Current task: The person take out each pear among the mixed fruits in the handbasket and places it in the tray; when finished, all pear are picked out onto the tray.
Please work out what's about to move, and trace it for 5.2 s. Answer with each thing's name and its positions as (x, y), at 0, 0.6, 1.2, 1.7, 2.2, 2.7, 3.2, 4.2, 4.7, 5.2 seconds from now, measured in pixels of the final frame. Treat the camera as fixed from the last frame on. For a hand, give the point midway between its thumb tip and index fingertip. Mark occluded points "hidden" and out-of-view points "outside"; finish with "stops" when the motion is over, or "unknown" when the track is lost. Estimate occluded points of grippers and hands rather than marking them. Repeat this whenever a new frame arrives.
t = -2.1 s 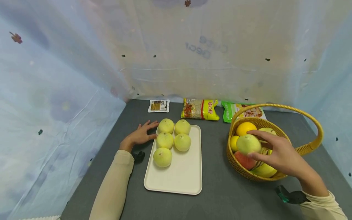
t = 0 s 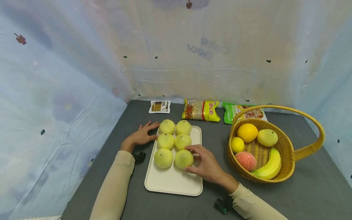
yellow-green pear: (267, 137) (267, 137) (267, 137) (267, 137) (266, 137) (265, 142) (264, 144) (211, 168) (183, 176) (174, 181)
right hand: (182, 160) (185, 158) (231, 143) (251, 130) (259, 135) (261, 140) (259, 141) (211, 166) (182, 175) (170, 181)

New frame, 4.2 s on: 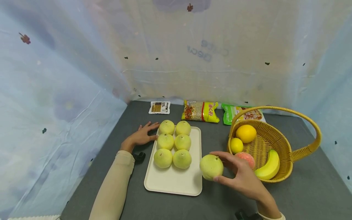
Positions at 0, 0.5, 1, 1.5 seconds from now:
yellow-green pear: (211, 167) (184, 175) (174, 180) (174, 177)
right hand: (210, 166) (182, 175) (170, 181) (170, 180)

